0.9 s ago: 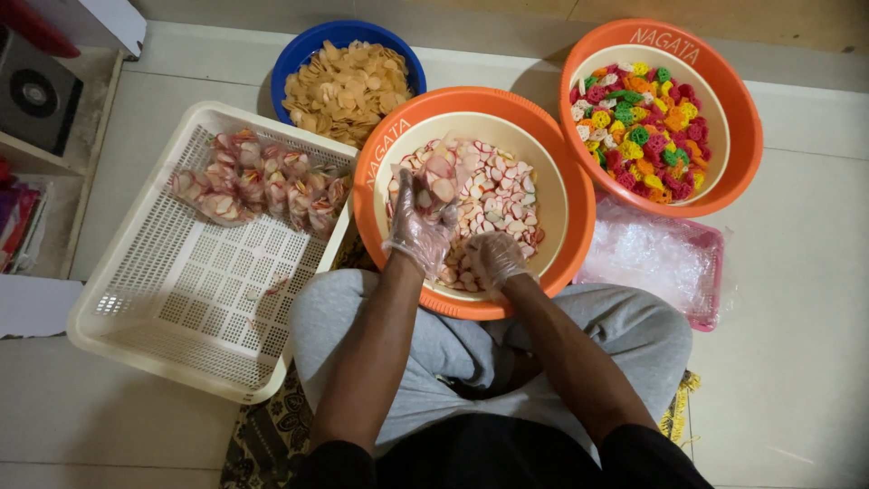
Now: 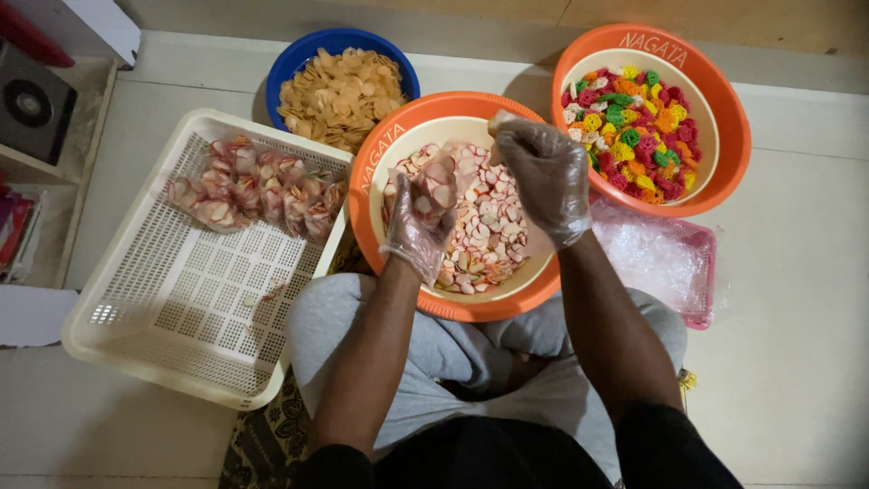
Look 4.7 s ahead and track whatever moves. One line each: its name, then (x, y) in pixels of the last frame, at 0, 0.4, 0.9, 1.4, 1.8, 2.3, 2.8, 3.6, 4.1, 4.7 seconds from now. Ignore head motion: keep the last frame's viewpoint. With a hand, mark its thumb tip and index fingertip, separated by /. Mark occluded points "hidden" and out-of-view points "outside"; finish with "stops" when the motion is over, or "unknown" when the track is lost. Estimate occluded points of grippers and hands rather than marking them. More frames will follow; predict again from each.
clear plastic bag of pink-edged crackers: (436, 187) (434, 190) (434, 188) (448, 195) (464, 186) (476, 183) (464, 188) (481, 210) (437, 205) (273, 221)
left hand: (409, 170)/(425, 187) (404, 167)/(418, 197) (401, 173)/(422, 190) (416, 175)/(437, 181) (459, 183)/(455, 188) (467, 208)/(465, 176) (442, 187)/(455, 174) (472, 185)/(468, 180) (439, 194)/(433, 190) (215, 203)/(224, 197)
right hand: (500, 132)/(494, 130) (455, 153)/(456, 146) (462, 160)/(456, 154) (470, 164)/(463, 158) (480, 165)/(478, 154) (502, 150)/(507, 129) (494, 176)/(496, 157) (512, 174)/(502, 179) (455, 183)/(453, 189) (275, 202)/(276, 196)

